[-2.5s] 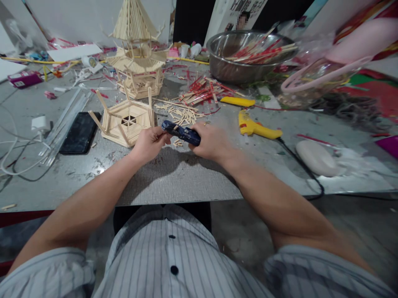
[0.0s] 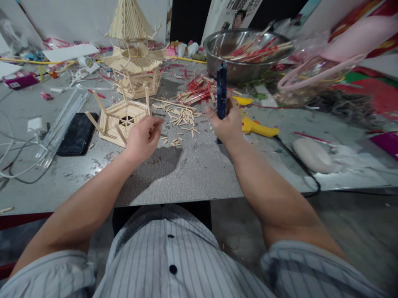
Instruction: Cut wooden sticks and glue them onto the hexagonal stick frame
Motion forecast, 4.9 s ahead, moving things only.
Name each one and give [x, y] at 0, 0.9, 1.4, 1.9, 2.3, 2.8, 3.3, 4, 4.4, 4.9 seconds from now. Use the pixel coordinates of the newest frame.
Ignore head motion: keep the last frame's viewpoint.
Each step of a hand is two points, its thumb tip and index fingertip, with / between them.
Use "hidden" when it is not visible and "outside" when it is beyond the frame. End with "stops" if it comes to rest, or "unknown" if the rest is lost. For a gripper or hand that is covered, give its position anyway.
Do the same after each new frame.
blue-handled cutting pliers: [221, 95] [242, 86] [260, 72] [236, 90] [229, 95] [218, 100] [212, 102] [192, 124] [189, 132] [190, 131]
short wooden stick: hidden hidden hidden hidden hidden hidden hidden [175, 122] [180, 129] [179, 127]
left hand: [157, 128]/[163, 126] [149, 104]/[148, 103] [199, 161]/[204, 148] [233, 153]/[225, 136] [225, 154]/[210, 138] [182, 127]/[184, 127] [181, 128]/[182, 127] [179, 124]/[169, 132] [183, 132]/[171, 141] [180, 131]/[171, 137]
right hand: [202, 110]/[213, 91] [227, 94]/[220, 93] [241, 83]/[224, 80] [215, 106]/[222, 80] [212, 110]/[220, 82] [204, 115]/[212, 92] [200, 119]/[206, 96] [191, 135]/[184, 110] [188, 142]/[179, 124] [188, 141]/[182, 128]

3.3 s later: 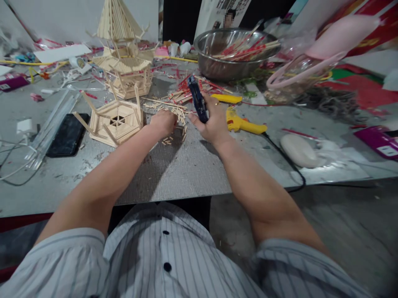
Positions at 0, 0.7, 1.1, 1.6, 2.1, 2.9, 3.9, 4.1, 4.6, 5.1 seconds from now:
blue-handled cutting pliers: [199, 102] [181, 124] [179, 132] [180, 130] [179, 130] [178, 130] [176, 130] [177, 130] [180, 130] [179, 127]
short wooden stick: hidden [162, 122] [167, 129] [167, 127] [166, 125] [165, 125] [164, 124] [164, 124] [169, 128] [169, 127]
left hand: [172, 128]/[174, 127] [167, 124]/[157, 132] [170, 132]/[159, 140] [167, 131]/[159, 137] [167, 130]/[159, 137] [164, 131]/[157, 134] [162, 131]/[159, 135] [161, 132]/[157, 136] [169, 132]/[161, 141] [168, 127]/[161, 140]
right hand: [188, 118]/[194, 96] [181, 135]/[173, 110] [178, 141]/[168, 124] [178, 141]/[172, 127] [178, 140]/[173, 127] [180, 141]/[176, 129] [180, 139]/[181, 131] [180, 139]/[178, 128] [183, 141]/[169, 119] [183, 139]/[169, 115]

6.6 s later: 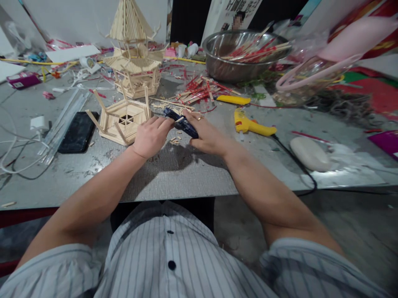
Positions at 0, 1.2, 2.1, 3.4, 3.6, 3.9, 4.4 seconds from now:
blue-handled cutting pliers: [186, 125] [186, 126] [197, 121] [199, 119] stops
short wooden stick: [178, 120] [177, 123] [177, 129] [176, 130] [177, 130] [179, 129] [177, 136]
left hand: [172, 126]/[173, 125] [168, 124]/[169, 124] [171, 134]/[170, 142] [173, 131]/[173, 140] [174, 130]/[174, 139] [177, 131]/[175, 140] [173, 138]/[169, 143]
right hand: [189, 141]/[178, 110] [189, 141]/[179, 108] [188, 126]/[202, 111] [178, 130]/[179, 136] [179, 130]/[180, 136] [178, 129]/[178, 135] [179, 139]/[181, 141]

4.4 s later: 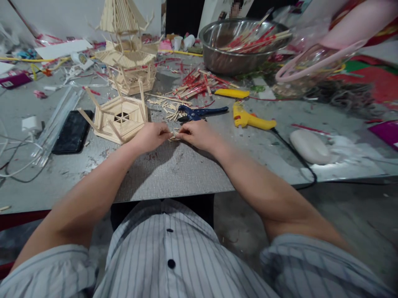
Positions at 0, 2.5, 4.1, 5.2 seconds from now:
hexagonal stick frame: [121, 118] [121, 118] [126, 121] [129, 126]
left hand: [170, 136]/[166, 141] [240, 162]/[241, 171] [132, 134]/[132, 135] [133, 148]/[140, 143]

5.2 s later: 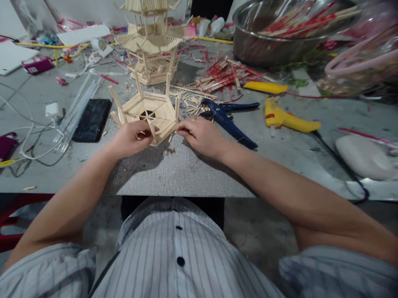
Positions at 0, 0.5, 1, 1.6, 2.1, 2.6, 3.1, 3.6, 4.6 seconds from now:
hexagonal stick frame: [147, 116] [147, 116] [145, 117] [145, 116] [145, 117] [143, 113] [142, 112] stops
small wooden stick piece: [174, 132] [158, 134] [156, 134] [157, 134] [157, 134] [170, 136] stops
left hand: [150, 139]/[157, 135] [153, 140]/[156, 138] [154, 139]/[157, 139] [155, 139]/[157, 139] [156, 140]/[157, 139] [150, 133]/[149, 135] [149, 133]/[147, 135] [148, 136]/[149, 136] [148, 132]/[146, 134]
right hand: [177, 131]/[174, 134] [161, 135]/[156, 137] [160, 135]/[157, 134] [159, 135]/[159, 133] [160, 136]/[160, 134] [175, 132]/[171, 134] [176, 133]/[172, 135] [207, 91]/[205, 93] [231, 78]/[233, 78]

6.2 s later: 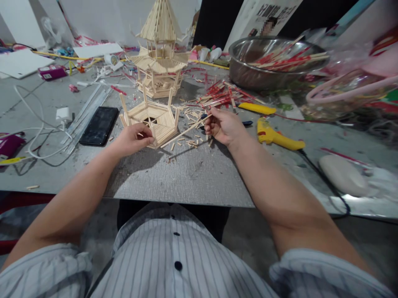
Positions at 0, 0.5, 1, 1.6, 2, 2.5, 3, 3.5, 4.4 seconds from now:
long wooden stick: [187, 129] [187, 126] [187, 126] [186, 124] [183, 125] stops
right hand: [210, 107]/[208, 115] [209, 109]/[207, 115] [210, 108]/[207, 115] [196, 117]/[193, 120] [184, 125]/[182, 124] [179, 124]/[178, 123] stops

